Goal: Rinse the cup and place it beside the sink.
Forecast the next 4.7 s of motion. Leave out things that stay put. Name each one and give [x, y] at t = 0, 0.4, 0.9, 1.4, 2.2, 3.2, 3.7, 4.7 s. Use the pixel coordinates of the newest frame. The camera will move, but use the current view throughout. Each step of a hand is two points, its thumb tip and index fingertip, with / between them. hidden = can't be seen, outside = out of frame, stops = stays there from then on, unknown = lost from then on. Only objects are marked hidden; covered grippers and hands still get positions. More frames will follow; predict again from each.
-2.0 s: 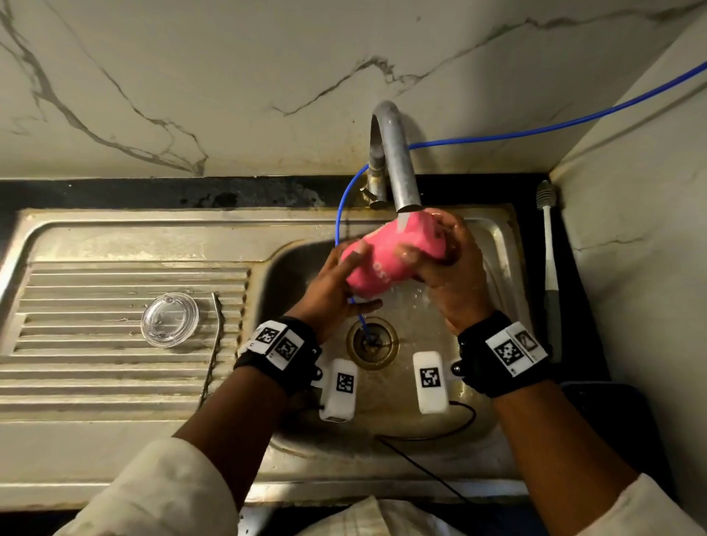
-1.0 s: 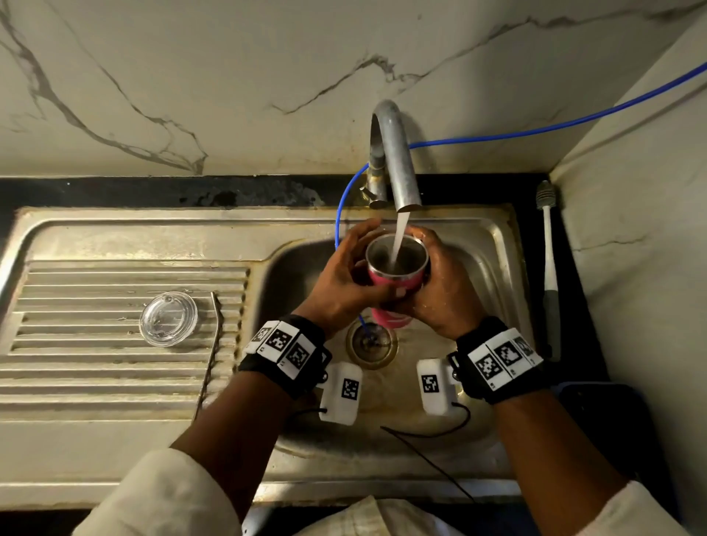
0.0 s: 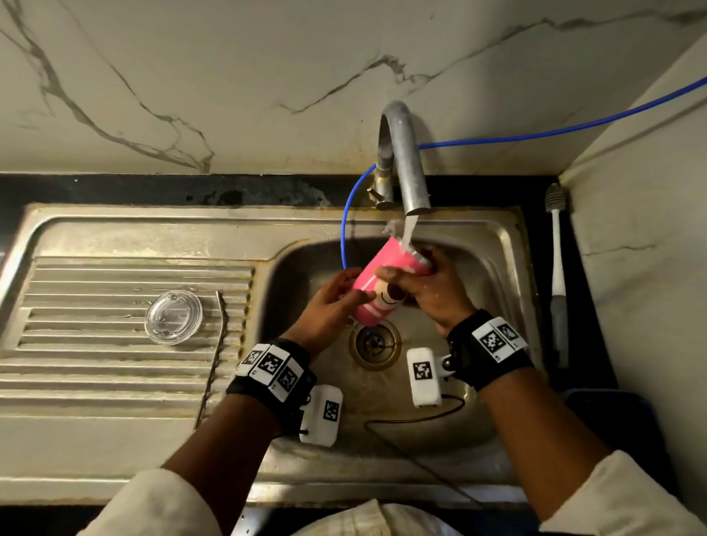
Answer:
pink tumbler cup: [390, 280] [364, 286] [387, 273] [391, 275] [391, 278] [388, 280] [392, 293] [412, 310]
left hand: [374, 292]/[372, 277] [375, 262]/[360, 266] [387, 321]/[371, 269] [385, 319]/[355, 268] [337, 291]/[337, 263] [376, 219]/[378, 185] [363, 264]/[379, 246] [419, 361]/[402, 309]
right hand: [379, 270]/[399, 254] [384, 252]/[351, 282] [362, 304]/[398, 243] [366, 291]/[400, 239] [373, 297]/[389, 246] [368, 307]/[381, 269] [376, 309]/[392, 254] [397, 353]/[423, 289]

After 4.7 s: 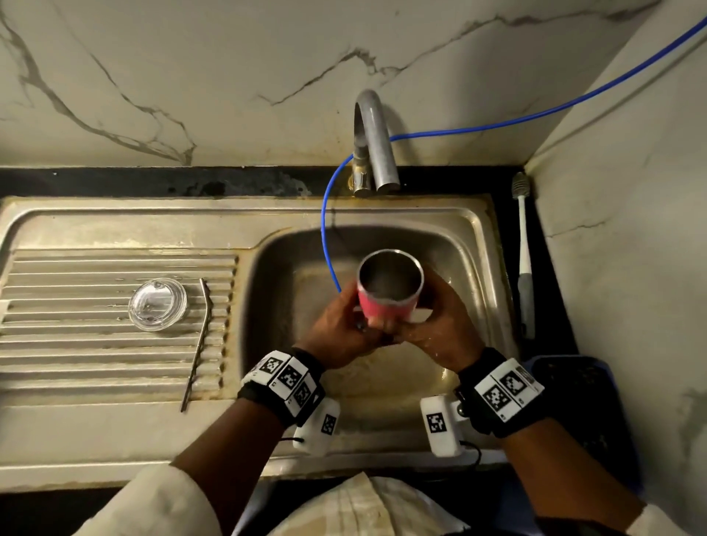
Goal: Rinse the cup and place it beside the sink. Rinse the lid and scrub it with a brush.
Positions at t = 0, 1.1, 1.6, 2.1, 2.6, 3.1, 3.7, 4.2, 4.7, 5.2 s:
pink tumbler cup: [389, 287] [359, 311] [349, 309] [261, 260] [168, 219] stops
clear plastic lid: [158, 304] [158, 304] [158, 304] [158, 304] [154, 298] [162, 287] [363, 253] [374, 250] [371, 246] [387, 233]
left hand: [396, 334]/[380, 288] [338, 264]/[354, 324] [287, 262]/[296, 285] [197, 286]/[176, 283] [188, 311]/[140, 279] [201, 303]/[156, 268] [332, 233]/[327, 211] [356, 174]/[355, 190] [358, 208]/[362, 228] [384, 246]/[384, 226]
right hand: [374, 324]/[397, 266] [351, 338]/[350, 280] [329, 345]/[352, 281] [240, 290]/[273, 226] [143, 243]/[171, 189] [177, 251]/[200, 233] [376, 250]/[374, 253] [389, 246]/[382, 252] [391, 242]/[379, 248] [419, 234]/[376, 243]

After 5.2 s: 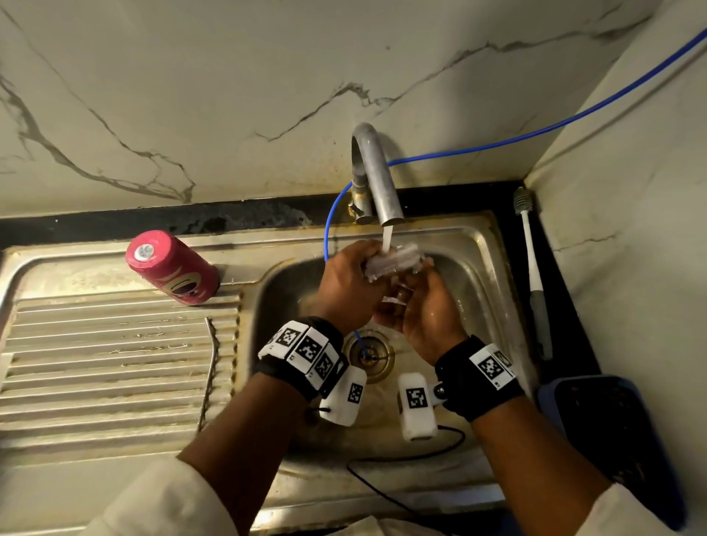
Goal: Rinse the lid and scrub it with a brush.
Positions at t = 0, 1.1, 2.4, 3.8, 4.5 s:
clear plastic lid: [394, 263] [372, 268] [375, 272] [387, 276] [393, 283]
left hand: [392, 276]/[390, 255] [359, 263]/[375, 279] [363, 271]/[358, 250] [371, 209]/[363, 204] [397, 278]/[387, 268]
right hand: [427, 260]/[384, 272] [394, 251]/[387, 248] [365, 301]/[384, 244] [409, 251]/[365, 283] [444, 248]/[445, 269]

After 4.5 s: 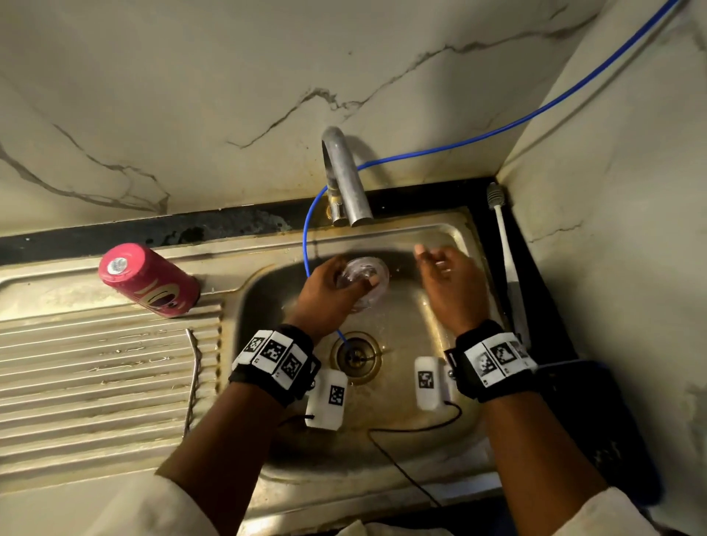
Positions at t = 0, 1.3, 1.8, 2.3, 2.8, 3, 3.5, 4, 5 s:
clear plastic lid: [365, 281] [309, 280] [299, 282] [303, 277] [296, 281] [285, 277] [270, 279] [267, 276] [280, 275]
white and grey bottle brush: [509, 265] [377, 353] [384, 350] [385, 338] [380, 337] [376, 342] [368, 351] [362, 355] [357, 346]
left hand: [374, 277]/[364, 268] [282, 271]/[309, 270] [277, 275]/[299, 273] [280, 272]/[298, 271] [271, 278]/[289, 273] [257, 278]/[279, 269] [240, 282]/[266, 272] [240, 277]/[264, 269] [258, 260]/[281, 256]
right hand: [418, 245]/[421, 265] [408, 401]/[396, 352] [415, 386]/[397, 341] [409, 372]/[391, 324] [400, 366]/[382, 316] [400, 373]/[381, 324] [394, 378]/[372, 330] [387, 383]/[366, 334] [385, 386]/[366, 328]

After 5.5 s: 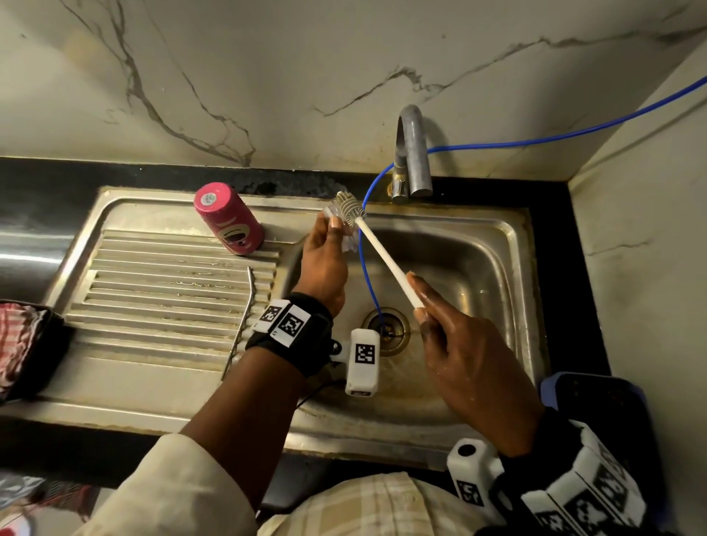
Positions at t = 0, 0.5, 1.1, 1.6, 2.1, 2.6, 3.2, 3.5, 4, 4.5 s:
clear plastic lid: [342, 225] [354, 225] [344, 221] [336, 235] [323, 230] [324, 230] [337, 233] [356, 227] [358, 223] [350, 219]
white and grey bottle brush: [403, 282] [409, 270] [410, 277] [414, 281] [418, 287] [427, 294] [423, 303] [422, 275] [427, 271] [427, 278]
left hand: [333, 222]/[347, 226] [353, 227]/[350, 229] [344, 223]/[338, 221] [315, 238]/[337, 231] [296, 229]/[321, 224] [295, 223]/[321, 226] [303, 218]/[337, 222] [328, 222]/[353, 222] [342, 224]/[360, 225] [338, 218]/[355, 218]
right hand: [419, 318]/[412, 268] [420, 297]/[414, 253] [422, 302]/[412, 260] [432, 307]/[420, 265] [441, 316]/[425, 276] [452, 319]/[432, 279] [446, 337]/[433, 299] [442, 310]/[436, 271] [441, 300]/[437, 264] [438, 302]/[433, 266]

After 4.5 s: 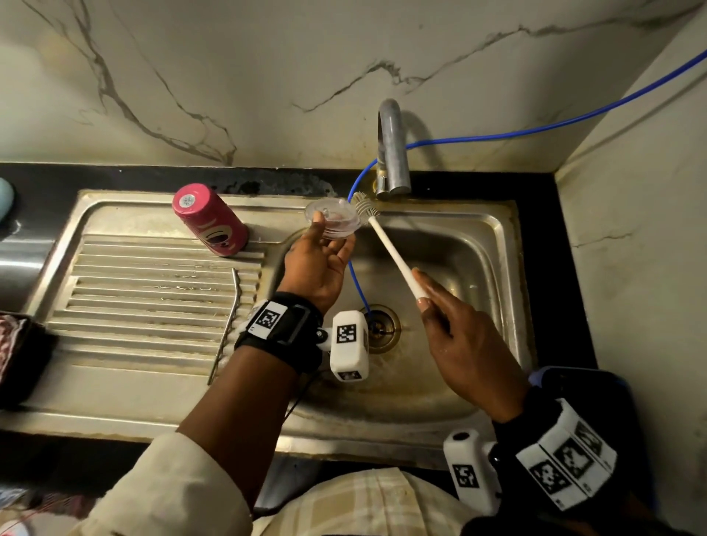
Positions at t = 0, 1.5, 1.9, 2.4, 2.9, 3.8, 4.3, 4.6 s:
clear plastic lid: [333, 218] [316, 214] [340, 221] [338, 229] [341, 228] [340, 231] [328, 212] [338, 217]
white and grey bottle brush: [409, 276] [400, 288] [415, 274] [401, 283] [400, 282] [400, 288] [423, 285] [430, 280]
left hand: [319, 217]/[337, 216] [300, 214]/[320, 212] [330, 223]/[338, 221] [332, 232]/[338, 231] [338, 227]/[340, 227] [319, 215]/[339, 220] [301, 207]/[330, 214] [315, 210]/[337, 213]
right hand: [421, 301]/[415, 265] [416, 317]/[408, 278] [427, 297]/[420, 261] [412, 305]/[406, 268] [414, 306]/[406, 266] [412, 312]/[403, 268] [435, 317]/[432, 279] [427, 327]/[438, 276]

